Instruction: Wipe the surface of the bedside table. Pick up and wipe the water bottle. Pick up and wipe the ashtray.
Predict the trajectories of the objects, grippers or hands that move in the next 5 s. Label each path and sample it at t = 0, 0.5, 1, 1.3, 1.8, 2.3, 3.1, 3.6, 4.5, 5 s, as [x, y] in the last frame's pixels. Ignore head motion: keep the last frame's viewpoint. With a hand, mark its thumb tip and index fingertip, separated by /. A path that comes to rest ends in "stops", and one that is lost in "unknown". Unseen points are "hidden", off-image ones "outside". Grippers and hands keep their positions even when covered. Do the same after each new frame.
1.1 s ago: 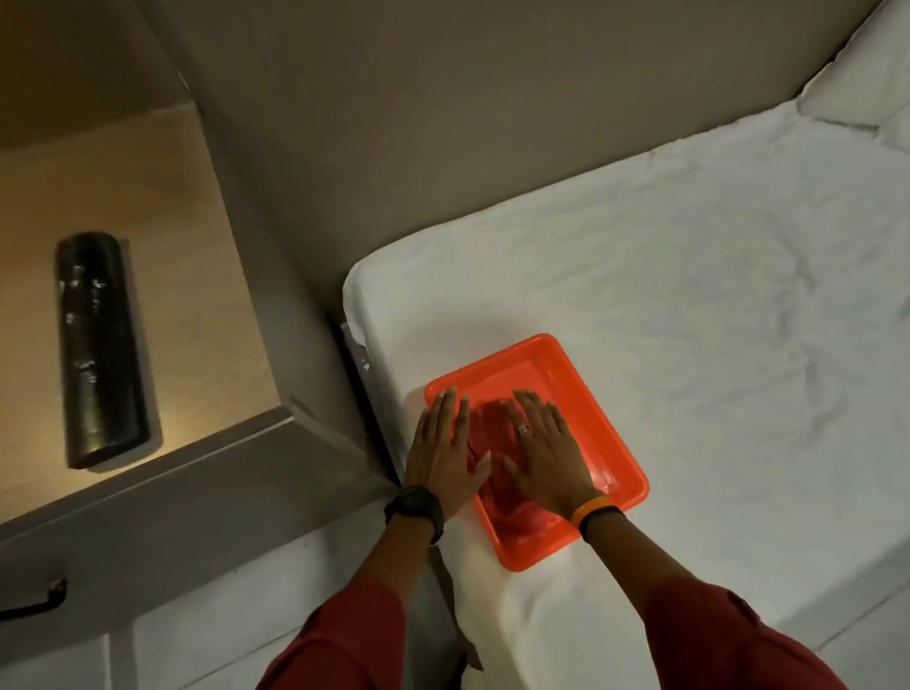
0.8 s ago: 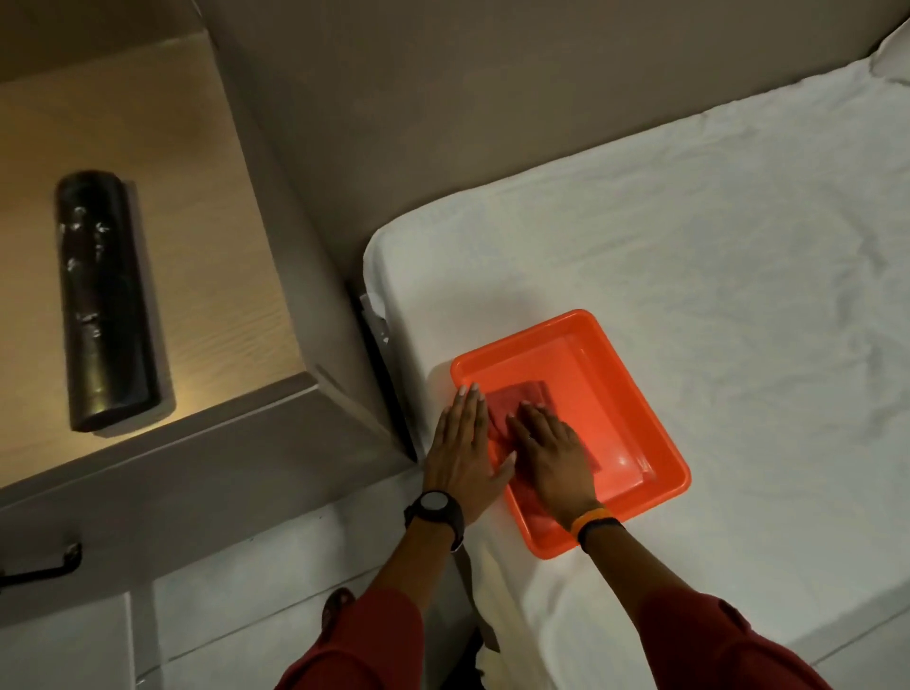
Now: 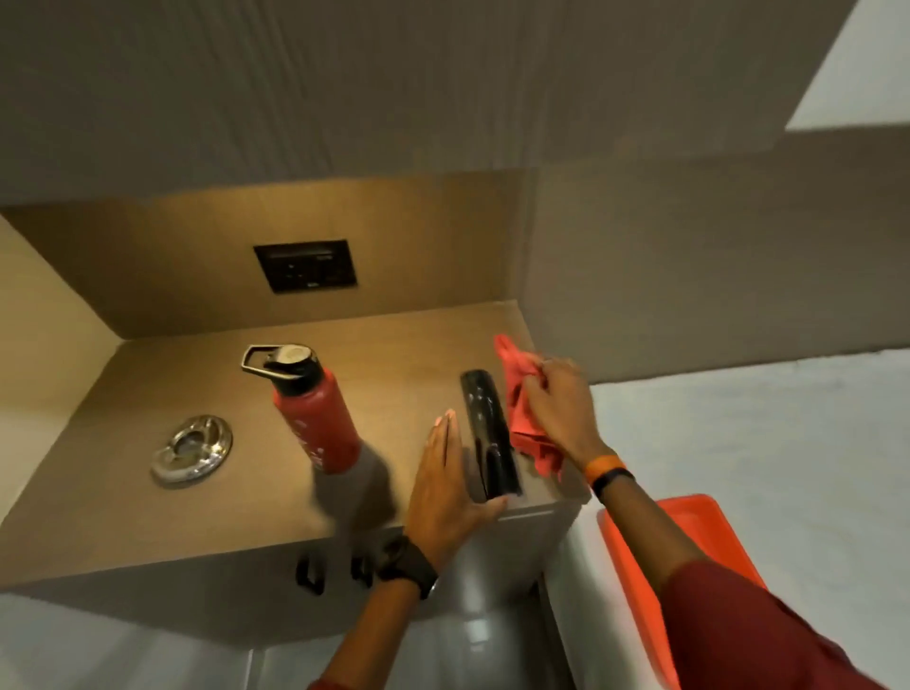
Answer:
red cleaning rag: [523, 405] [468, 412] [540, 526] [522, 466] [451, 520] [302, 409] [301, 446] [305, 434] [302, 517] [203, 500]
red water bottle: [313, 413] [313, 413] [313, 413] [313, 413] [313, 413] [308, 409] [277, 408] [303, 410] [301, 410] [294, 399]
left hand: [513, 498]/[453, 415] [501, 496]/[421, 405] [501, 499]/[446, 413] [503, 486]/[453, 410] [436, 522]/[382, 439] [300, 365]/[303, 336] [243, 388]/[241, 351] [268, 355]/[254, 378] [309, 388]/[305, 329] [163, 445]/[121, 400]
right hand: [525, 380]/[500, 363] [488, 434]/[470, 412] [539, 477]/[513, 492] [519, 419]/[492, 418] [439, 471]/[443, 474] [328, 389]/[322, 362] [343, 406]/[324, 417] [298, 460]/[346, 416] [330, 520]/[309, 489] [237, 476]/[220, 454]

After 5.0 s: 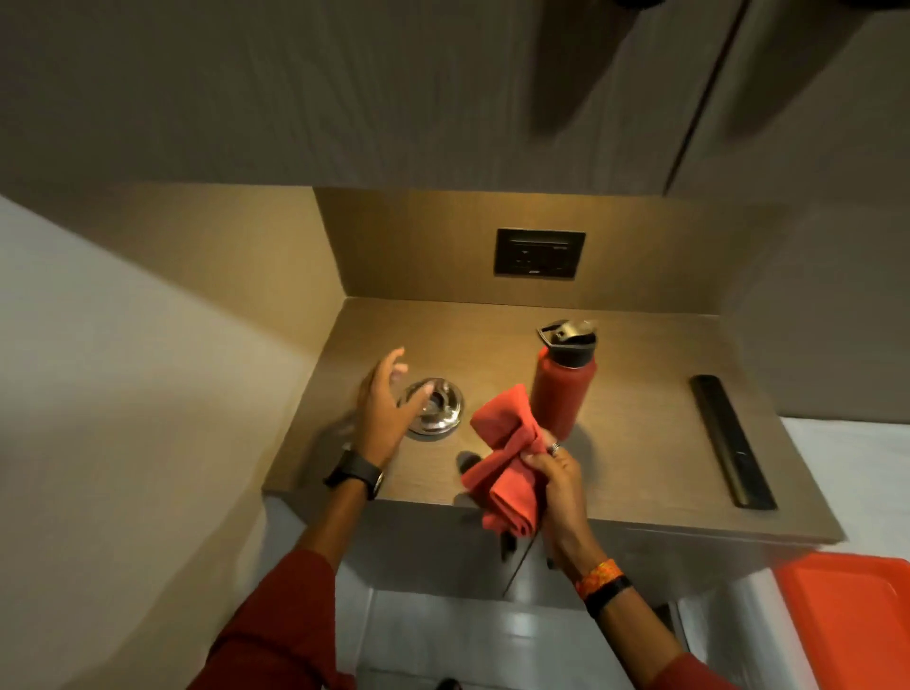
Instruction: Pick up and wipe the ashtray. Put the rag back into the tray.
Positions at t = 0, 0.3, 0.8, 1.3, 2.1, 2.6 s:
red cleaning rag: [505, 462] [432, 384] [425, 387] [431, 391] [502, 479] [800, 607]
round steel ashtray: [434, 408] [416, 412] [413, 414] [416, 419] [438, 409] [512, 426]
left hand: [440, 403]/[402, 356] [443, 424]/[401, 366] [434, 430]/[387, 355] [439, 437]/[394, 358] [453, 440]/[429, 394] [781, 561]/[814, 571]
right hand: [517, 446]/[506, 422] [437, 404]/[423, 378] [431, 416]/[410, 394] [441, 417]/[416, 395] [523, 469]/[508, 436] [801, 598]/[778, 580]

